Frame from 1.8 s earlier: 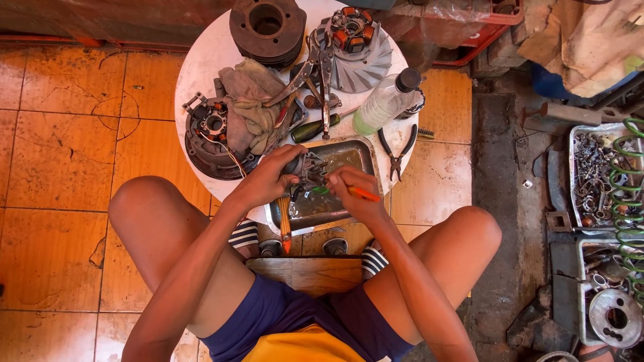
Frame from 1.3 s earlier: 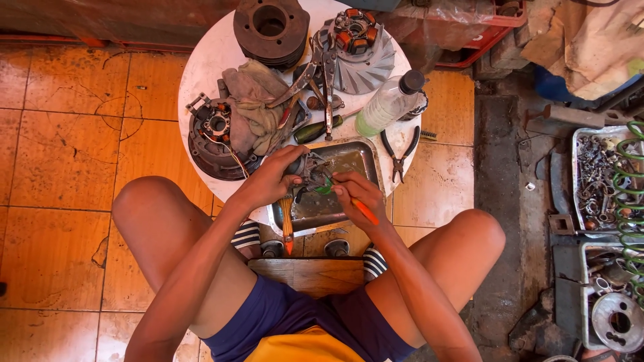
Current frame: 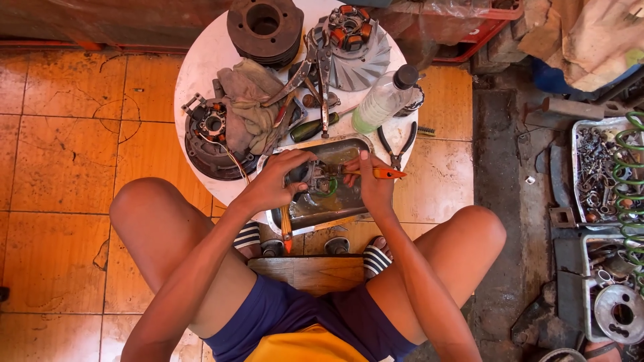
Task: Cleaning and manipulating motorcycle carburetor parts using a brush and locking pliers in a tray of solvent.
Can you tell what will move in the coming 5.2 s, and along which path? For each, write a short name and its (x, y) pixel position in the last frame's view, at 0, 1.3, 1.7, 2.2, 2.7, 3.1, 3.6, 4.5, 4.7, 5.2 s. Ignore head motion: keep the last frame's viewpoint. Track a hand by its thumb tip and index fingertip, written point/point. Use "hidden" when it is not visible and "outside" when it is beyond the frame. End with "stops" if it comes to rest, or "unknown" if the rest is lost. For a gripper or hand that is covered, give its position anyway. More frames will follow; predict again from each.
orange-handled paintbrush: (372, 173) (374, 184) (372, 192) (354, 212) (359, 205) (364, 194) (359, 193) (374, 173) (374, 169) (379, 165)
right hand: (365, 154)/(349, 170) (364, 164)/(349, 185) (363, 173)/(351, 191) (340, 192)/(332, 201) (345, 186)/(333, 196) (357, 174)/(341, 188) (345, 176)/(341, 195) (376, 152)/(356, 171) (373, 149)/(353, 167) (382, 145)/(364, 166)

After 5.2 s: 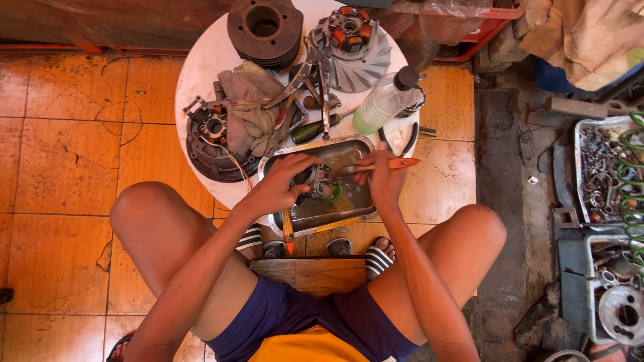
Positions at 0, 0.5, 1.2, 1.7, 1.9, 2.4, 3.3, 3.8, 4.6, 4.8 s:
orange-handled paintbrush: (380, 166) (377, 186) (361, 173) (354, 209) (353, 231) (357, 219) (363, 212) (364, 206) (397, 184) (381, 184)
right hand: (384, 146)/(365, 167) (369, 163)/(347, 180) (350, 150)/(338, 172) (336, 189)/(336, 204) (335, 215)/(333, 219) (341, 200)/(336, 208) (344, 198)/(341, 210) (349, 187)/(346, 202) (391, 163)/(380, 177) (366, 168)/(365, 180)

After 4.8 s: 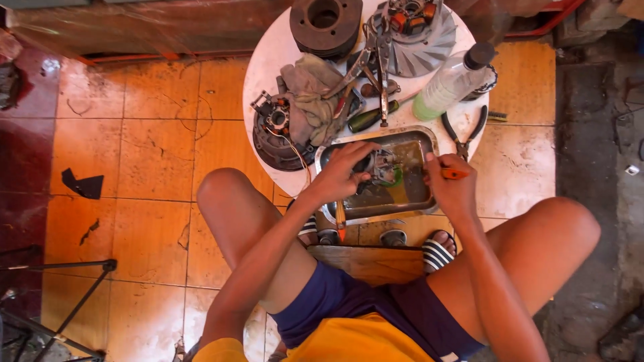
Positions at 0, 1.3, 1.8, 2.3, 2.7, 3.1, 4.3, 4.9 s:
orange-handled paintbrush: (445, 173) (441, 160) (439, 164) (440, 164) (438, 158) (434, 154) (430, 143) (427, 147)
left hand: (372, 177)/(379, 148) (375, 179)/(387, 152) (377, 178)/(388, 150) (386, 190)/(387, 149) (387, 188)/(381, 148) (383, 186)/(380, 147) (379, 179)/(381, 145) (374, 176)/(375, 145)
right hand: (428, 156)/(427, 169) (443, 138)/(422, 159) (430, 142)/(415, 161) (430, 145)/(418, 164) (430, 139)/(417, 157) (423, 135)/(411, 152) (419, 124)/(404, 146) (421, 127)/(402, 145)

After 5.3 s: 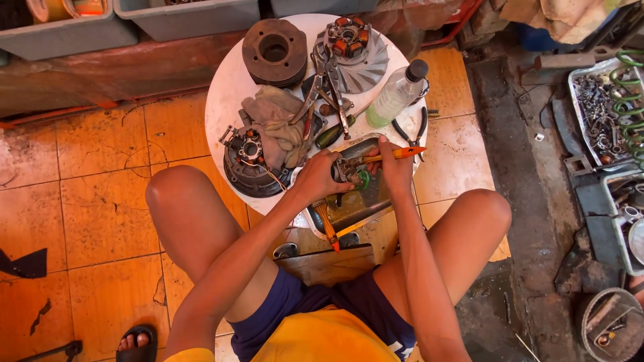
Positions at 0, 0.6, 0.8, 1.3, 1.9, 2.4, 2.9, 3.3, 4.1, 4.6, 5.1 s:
gray metal carburetor: (347, 172) (356, 175) (360, 178) (361, 176) (354, 180) stops
orange-handled paintbrush: (390, 155) (397, 159) (401, 162) (389, 161) (400, 165) (390, 166) (388, 166) (387, 172) (390, 170) (381, 177) (386, 170)
left hand: (352, 186)/(341, 156) (365, 190)/(351, 156) (369, 192)/(353, 159) (365, 195)/(355, 158) (366, 201)/(358, 156) (361, 201)/(354, 155) (358, 204)/(355, 159) (362, 200)/(356, 157) (361, 202)/(354, 159) (364, 202)/(356, 160) (366, 200)/(358, 159)
right hand: (383, 137)/(372, 155) (388, 140)/(376, 159) (393, 143)/(381, 163) (370, 156)/(371, 163) (379, 153)/(375, 165) (366, 153)/(366, 170) (367, 148)/(366, 168) (364, 156)/(372, 174) (369, 156)/(366, 176) (358, 162)/(362, 179) (370, 155)/(373, 173)

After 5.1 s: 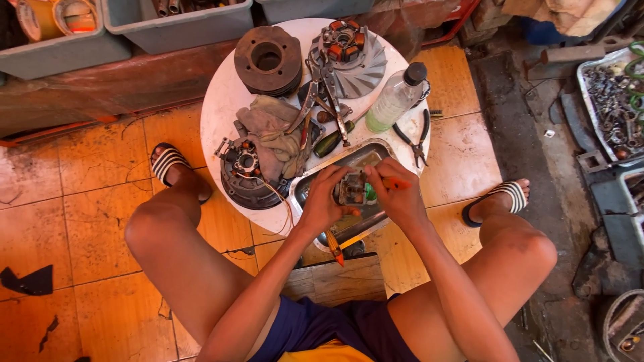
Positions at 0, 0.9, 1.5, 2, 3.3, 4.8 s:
gray metal carburetor: (351, 189) (352, 188) (347, 181) (342, 180) (336, 180) (331, 177)
orange-handled paintbrush: (386, 182) (385, 202) (375, 203) (384, 189) (398, 189) (365, 228)
left hand: (367, 213)/(356, 170) (362, 212)/(356, 170) (360, 195)/(348, 164) (356, 192)/(338, 161) (350, 193)/(327, 160) (331, 180)/(319, 161)
right hand: (368, 167)/(373, 185) (358, 181)/(363, 200) (354, 186)/(355, 203) (360, 174)/(358, 195) (381, 164)/(372, 187) (348, 207)/(342, 208)

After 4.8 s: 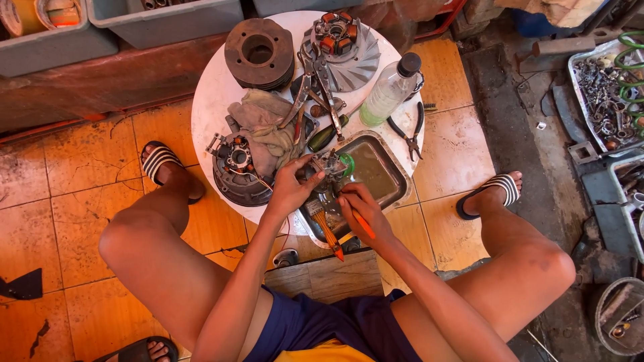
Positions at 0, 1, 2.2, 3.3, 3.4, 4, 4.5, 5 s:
gray metal carburetor: (324, 169) (325, 167) (311, 148) (311, 148) (311, 148) (311, 148) (311, 148) hidden
orange-handled paintbrush: (357, 216) (373, 202) (339, 166) stops
steel locking pliers: (314, 85) (314, 85) (315, 77) (281, 77) (281, 80) (294, 97) (304, 99) (302, 104)
left hand: (324, 173)/(312, 154) (320, 164)/(312, 151) (305, 108)/(296, 100) (318, 103)/(330, 88) (306, 120)/(325, 98) (314, 164)/(336, 116) (327, 157)/(342, 119) (322, 150)/(334, 123)
right hand: (342, 199)/(336, 201) (363, 195)/(370, 191) (331, 128)/(339, 124) (326, 135)/(334, 127) (327, 140)/(334, 133) (307, 184)/(335, 127) (301, 181)/(339, 131) (306, 173)/(335, 144)

